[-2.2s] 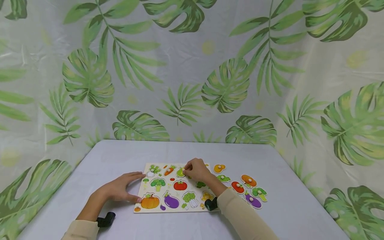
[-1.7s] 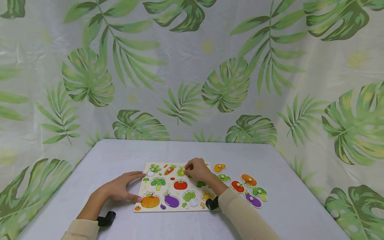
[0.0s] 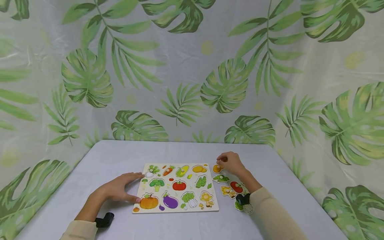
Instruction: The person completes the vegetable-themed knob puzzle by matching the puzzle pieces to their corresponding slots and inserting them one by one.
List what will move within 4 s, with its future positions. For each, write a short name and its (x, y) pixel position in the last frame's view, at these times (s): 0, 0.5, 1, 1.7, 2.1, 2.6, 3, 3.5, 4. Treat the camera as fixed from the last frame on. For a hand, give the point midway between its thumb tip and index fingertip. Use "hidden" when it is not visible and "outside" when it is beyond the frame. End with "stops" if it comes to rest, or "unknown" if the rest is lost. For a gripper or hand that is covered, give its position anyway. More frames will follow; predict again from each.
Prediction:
yellow-orange potato puzzle piece: (218, 168) (218, 168) (218, 168) (216, 166) (215, 165) (214, 162) (210, 161) (205, 162) (202, 164)
right hand: (219, 160) (220, 164) (220, 167) (220, 165) (219, 164) (217, 162) (214, 162) (209, 162) (206, 163)

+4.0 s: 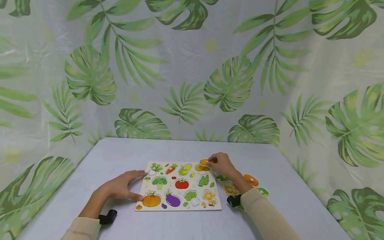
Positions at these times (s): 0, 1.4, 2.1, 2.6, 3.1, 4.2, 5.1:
right hand: (209, 162) (204, 166) (205, 166) (207, 167) (213, 169) (238, 173) (259, 184)

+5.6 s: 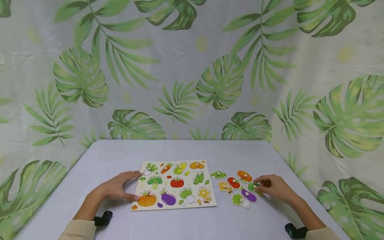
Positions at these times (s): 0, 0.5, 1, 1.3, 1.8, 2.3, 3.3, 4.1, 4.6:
green broccoli puzzle piece: (254, 188) (255, 188) (254, 188) (254, 188) (252, 184) (244, 180) (220, 170) (201, 167) (188, 168)
right hand: (256, 185) (256, 187) (255, 187) (255, 186) (254, 183) (247, 178) (223, 170) (205, 166) (192, 166)

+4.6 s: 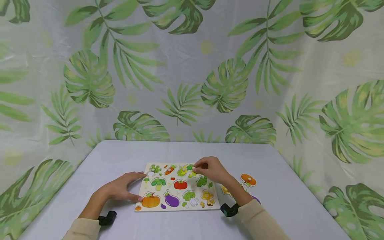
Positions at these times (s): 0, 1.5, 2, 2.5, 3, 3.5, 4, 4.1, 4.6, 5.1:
green broccoli puzzle piece: (191, 170) (162, 177) (157, 181) stops
right hand: (196, 168) (166, 176) (161, 179) (160, 180) (160, 181) (162, 179) (170, 176) (170, 176) (184, 173) (202, 170)

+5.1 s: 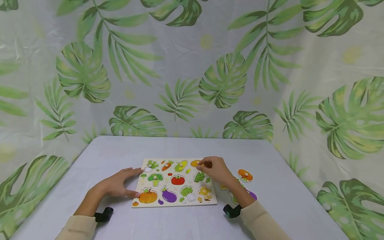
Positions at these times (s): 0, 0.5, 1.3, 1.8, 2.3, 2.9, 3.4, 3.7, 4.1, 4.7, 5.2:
red tomato puzzle piece: (234, 181) (234, 181) (234, 181) (234, 181) (234, 181) (230, 174) (224, 169) (218, 168) (213, 168) (199, 168) (191, 168)
right hand: (200, 166) (219, 165) (238, 173) (237, 178) (237, 179) (233, 172) (227, 168) (221, 167) (215, 166) (203, 166) (194, 166)

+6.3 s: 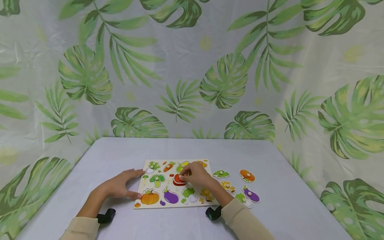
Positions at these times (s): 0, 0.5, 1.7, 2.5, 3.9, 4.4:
right hand: (182, 176) (181, 178) (181, 178) (197, 172) (223, 167) (222, 168)

